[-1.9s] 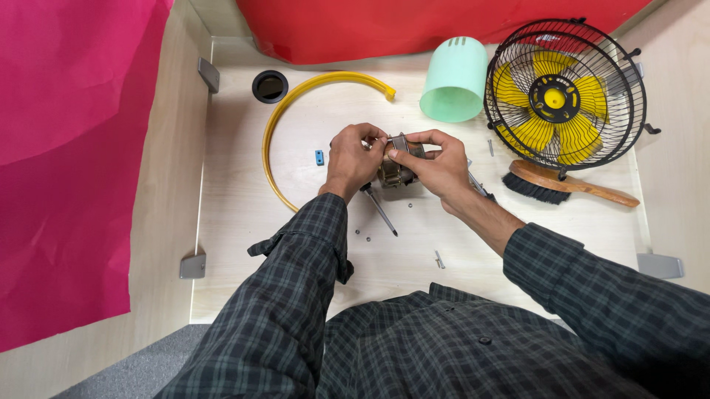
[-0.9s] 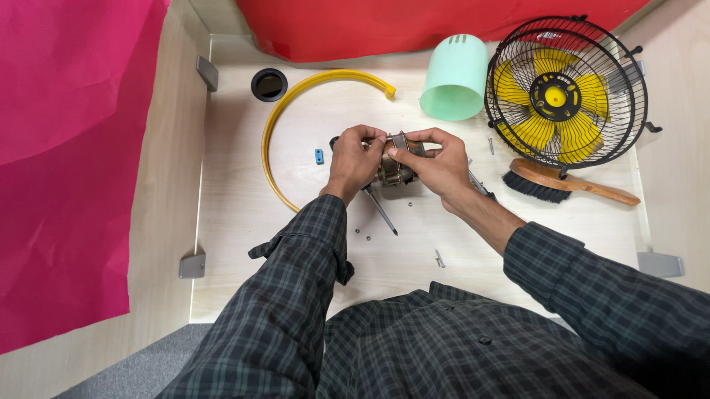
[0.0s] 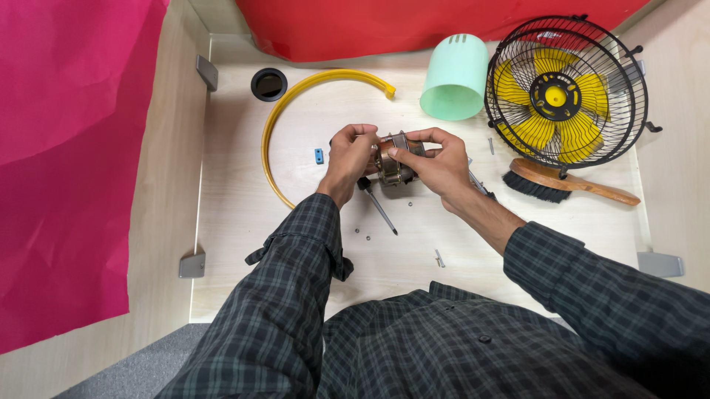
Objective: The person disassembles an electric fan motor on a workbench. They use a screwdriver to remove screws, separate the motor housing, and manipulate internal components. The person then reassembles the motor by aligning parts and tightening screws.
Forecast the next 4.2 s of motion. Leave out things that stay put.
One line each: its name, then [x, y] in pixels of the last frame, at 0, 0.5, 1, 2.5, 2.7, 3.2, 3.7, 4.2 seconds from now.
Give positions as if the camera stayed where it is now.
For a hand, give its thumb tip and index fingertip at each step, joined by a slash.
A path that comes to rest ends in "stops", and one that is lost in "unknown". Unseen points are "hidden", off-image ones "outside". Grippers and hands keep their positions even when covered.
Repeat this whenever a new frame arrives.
left hand: [374, 137]/[377, 133] [382, 139]/[381, 140] [384, 138]/[382, 142] [388, 138]/[382, 140] [402, 143]/[382, 137] [412, 151]/[379, 134] [391, 135]/[364, 127] [359, 171]/[325, 158]
right hand: [392, 153]/[405, 140] [393, 154]/[405, 141] [393, 154]/[405, 141] [395, 156]/[406, 143] [406, 155]/[409, 135] [460, 184]/[462, 165] [460, 186]/[459, 164] [434, 174]/[438, 167]

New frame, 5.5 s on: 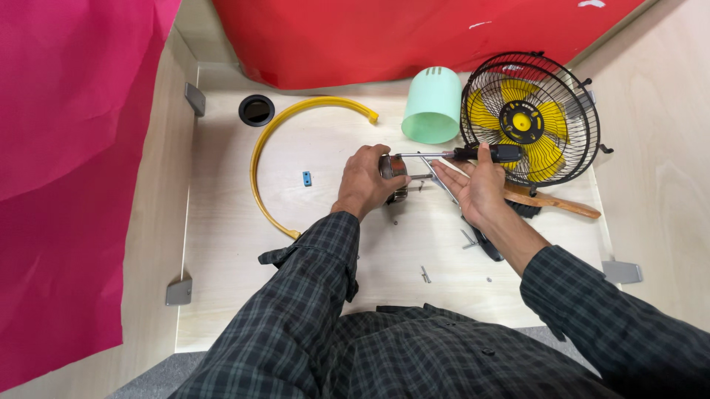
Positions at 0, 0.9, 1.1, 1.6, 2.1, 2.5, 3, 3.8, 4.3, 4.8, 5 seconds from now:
left hand: [407, 183]/[386, 154] [408, 185]/[394, 155] [409, 185]/[382, 141] [406, 183]/[378, 143] [406, 188]/[371, 154] [403, 186]/[373, 160] [404, 186]/[375, 163] stops
right hand: [485, 142]/[462, 155] [487, 149]/[461, 158] [468, 147]/[456, 158] [463, 155]/[452, 155] [459, 156]/[455, 158] [462, 157]/[469, 153] [467, 151]/[461, 152] stops

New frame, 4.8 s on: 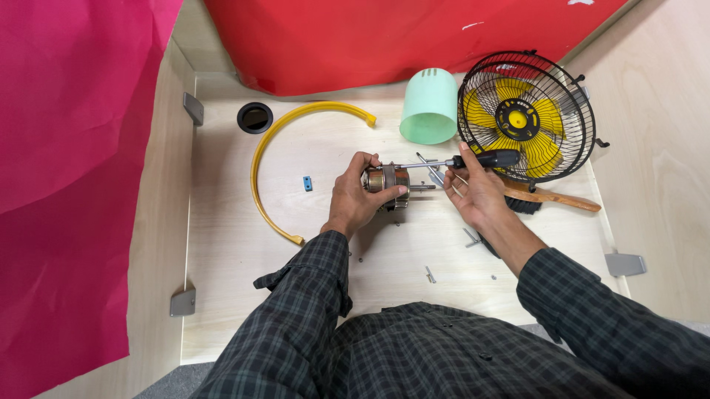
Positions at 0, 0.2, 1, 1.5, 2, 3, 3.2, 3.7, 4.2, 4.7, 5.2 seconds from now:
black-handled screwdriver: [457, 162] [458, 163] [453, 169] [441, 169] [440, 170] [442, 170] [442, 167] [442, 168] [442, 161] stops
left hand: [405, 192]/[379, 169] [406, 191]/[379, 167] [405, 195]/[380, 172] [390, 187]/[366, 166] stops
right hand: [461, 148]/[464, 161] [465, 149]/[461, 158] [462, 156]/[454, 164] [448, 160]/[436, 165] [448, 163]/[443, 167] [445, 157]/[439, 159] [445, 155]/[439, 156] [441, 159]/[436, 163] [446, 157]/[442, 154] [449, 151]/[444, 152] [450, 147]/[444, 149]

